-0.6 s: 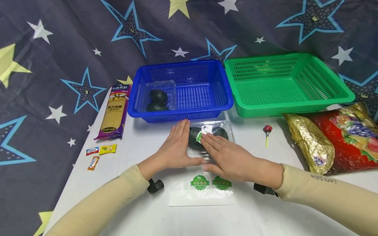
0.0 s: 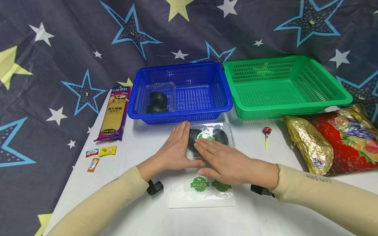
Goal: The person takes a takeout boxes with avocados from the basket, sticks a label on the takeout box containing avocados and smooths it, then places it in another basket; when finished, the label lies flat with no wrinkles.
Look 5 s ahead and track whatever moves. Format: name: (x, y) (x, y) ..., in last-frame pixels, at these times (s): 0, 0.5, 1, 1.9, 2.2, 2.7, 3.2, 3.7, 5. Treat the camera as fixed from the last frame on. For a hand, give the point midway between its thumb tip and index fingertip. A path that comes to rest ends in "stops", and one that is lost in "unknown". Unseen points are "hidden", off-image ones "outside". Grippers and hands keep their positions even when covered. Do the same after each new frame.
left hand: (201, 142) (202, 142) (202, 142) (202, 142) (202, 142) (201, 142) (201, 142) (201, 142) (193, 142)
right hand: (202, 158) (204, 151) (208, 160) (212, 149) (208, 148) (197, 160) (211, 157) (227, 135) (234, 141)

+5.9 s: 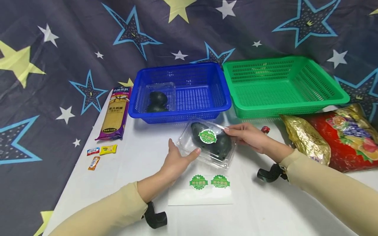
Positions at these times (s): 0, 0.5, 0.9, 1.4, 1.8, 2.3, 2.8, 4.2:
clear plastic box of avocados: (207, 142) (211, 144) (212, 144) (212, 144) (212, 143) (217, 143) (221, 143) (289, 61)
left hand: (188, 143) (196, 138) (198, 132) (197, 134) unknown
right hand: (230, 132) (235, 139) (236, 145) (235, 142) (233, 137) (239, 137) (242, 137) (323, 53)

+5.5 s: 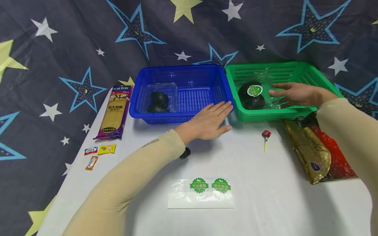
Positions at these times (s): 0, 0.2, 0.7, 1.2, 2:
right hand: (276, 88) (275, 90) (273, 94) (273, 93) (229, 96)

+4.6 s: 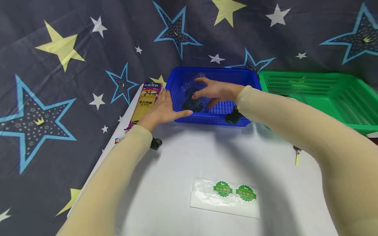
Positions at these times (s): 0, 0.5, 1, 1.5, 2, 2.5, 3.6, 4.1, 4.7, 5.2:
clear plastic box of avocados: (196, 96) (222, 63) (242, 100) (230, 163) (226, 149) stops
left hand: (184, 100) (185, 101) (185, 100) (185, 100) (185, 100) (185, 100) (183, 97) (206, 122) (221, 145) (220, 146)
right hand: (200, 87) (238, 54) (275, 98) (260, 158) (249, 147) (247, 149) (246, 150) (249, 149) (251, 138) (241, 130)

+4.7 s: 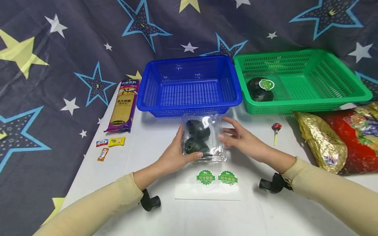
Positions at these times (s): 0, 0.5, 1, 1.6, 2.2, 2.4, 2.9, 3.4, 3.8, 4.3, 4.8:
left hand: (197, 137) (197, 138) (198, 137) (194, 135) (193, 132) (193, 129) (195, 119) (190, 130) stops
right hand: (226, 126) (218, 119) (227, 125) (233, 131) (234, 134) (236, 136) (237, 144) (238, 140) (237, 130) stops

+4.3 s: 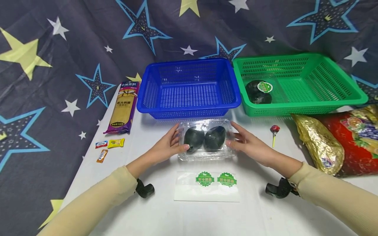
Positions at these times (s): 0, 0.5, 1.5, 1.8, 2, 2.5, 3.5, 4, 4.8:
round green and white label: (205, 179) (205, 179) (205, 179) (205, 179) hidden hidden hidden (213, 132) (207, 133)
right hand: (236, 131) (236, 131) (235, 133) (210, 180) (205, 183) (204, 180) (211, 181) (212, 135) (207, 133)

